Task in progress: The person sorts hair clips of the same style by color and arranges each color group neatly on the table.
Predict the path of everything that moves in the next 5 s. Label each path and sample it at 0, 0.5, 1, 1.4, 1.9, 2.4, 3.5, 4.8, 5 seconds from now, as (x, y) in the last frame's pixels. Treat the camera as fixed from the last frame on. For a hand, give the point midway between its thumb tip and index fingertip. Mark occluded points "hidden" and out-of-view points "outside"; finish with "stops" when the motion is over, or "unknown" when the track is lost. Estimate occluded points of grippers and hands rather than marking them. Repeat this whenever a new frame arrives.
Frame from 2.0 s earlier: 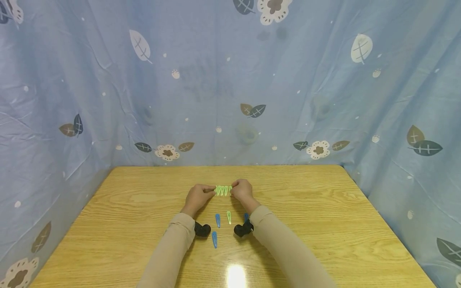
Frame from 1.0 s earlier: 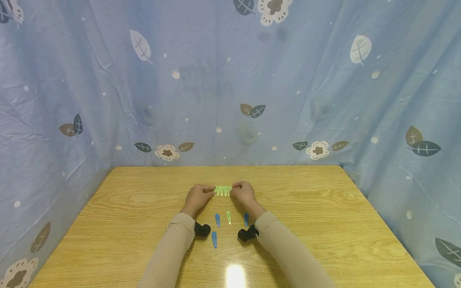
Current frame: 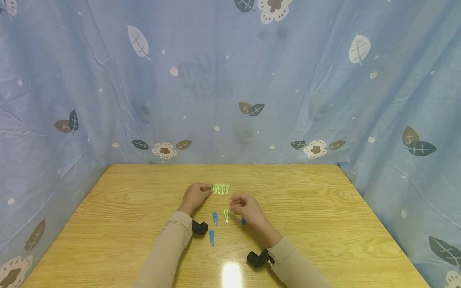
green hair clip: (226, 215) (226, 215) (226, 214) (225, 214) (224, 213) (225, 209) (233, 190) stops
right hand: (232, 205) (229, 216) (229, 217) (226, 216) (225, 217) (226, 211) (234, 190) stops

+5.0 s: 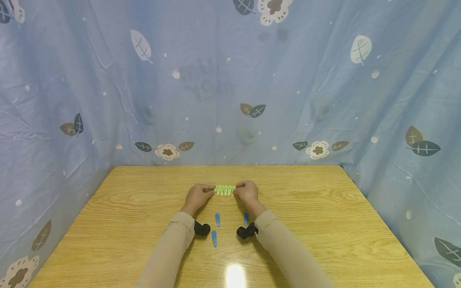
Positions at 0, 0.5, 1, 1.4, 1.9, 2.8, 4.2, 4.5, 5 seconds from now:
left hand: (216, 190) (216, 190) (215, 189) (210, 188) (213, 206) (219, 218) (218, 215) (217, 213) (216, 211)
right hand: (236, 190) (239, 191) (245, 195) (250, 205) (250, 216) stops

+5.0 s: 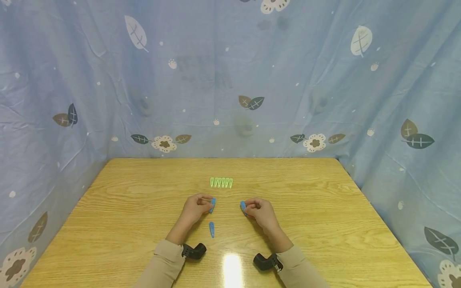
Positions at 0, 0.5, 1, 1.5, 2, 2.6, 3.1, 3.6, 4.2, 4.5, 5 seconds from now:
blue hair clip: (212, 204) (209, 197) (210, 194) stops
blue hair clip: (243, 207) (243, 207) (243, 207) (243, 207) (243, 207) (244, 206) (245, 204) (241, 203) (229, 197) (224, 194) (218, 194)
left hand: (213, 203) (209, 196) (210, 193) stops
right hand: (246, 208) (246, 208) (246, 208) (245, 209) (245, 208) (246, 208) (247, 206) (243, 203) (231, 197) (225, 195) (219, 193)

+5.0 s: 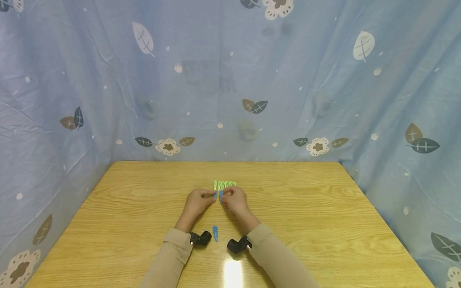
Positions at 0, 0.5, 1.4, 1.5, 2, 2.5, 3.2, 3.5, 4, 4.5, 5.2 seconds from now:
blue hair clip: (215, 233) (215, 233) (215, 233) (215, 233) (215, 233) (215, 233) (215, 232) (215, 231) (218, 229) (218, 225) (224, 210)
right hand: (223, 196) (221, 197) (223, 198) (223, 199) (222, 209) (222, 225) (218, 233) (216, 234) (219, 232) (218, 227) (226, 210)

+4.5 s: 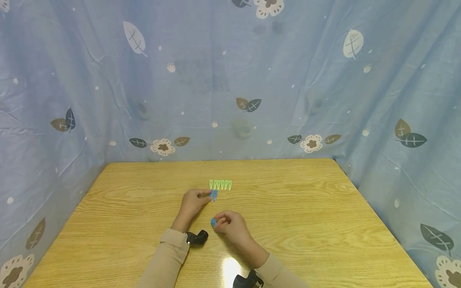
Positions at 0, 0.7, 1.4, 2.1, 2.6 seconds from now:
blue hair clip: (214, 223) (220, 209) (221, 195) stops
right hand: (214, 226) (222, 208) (222, 195) stops

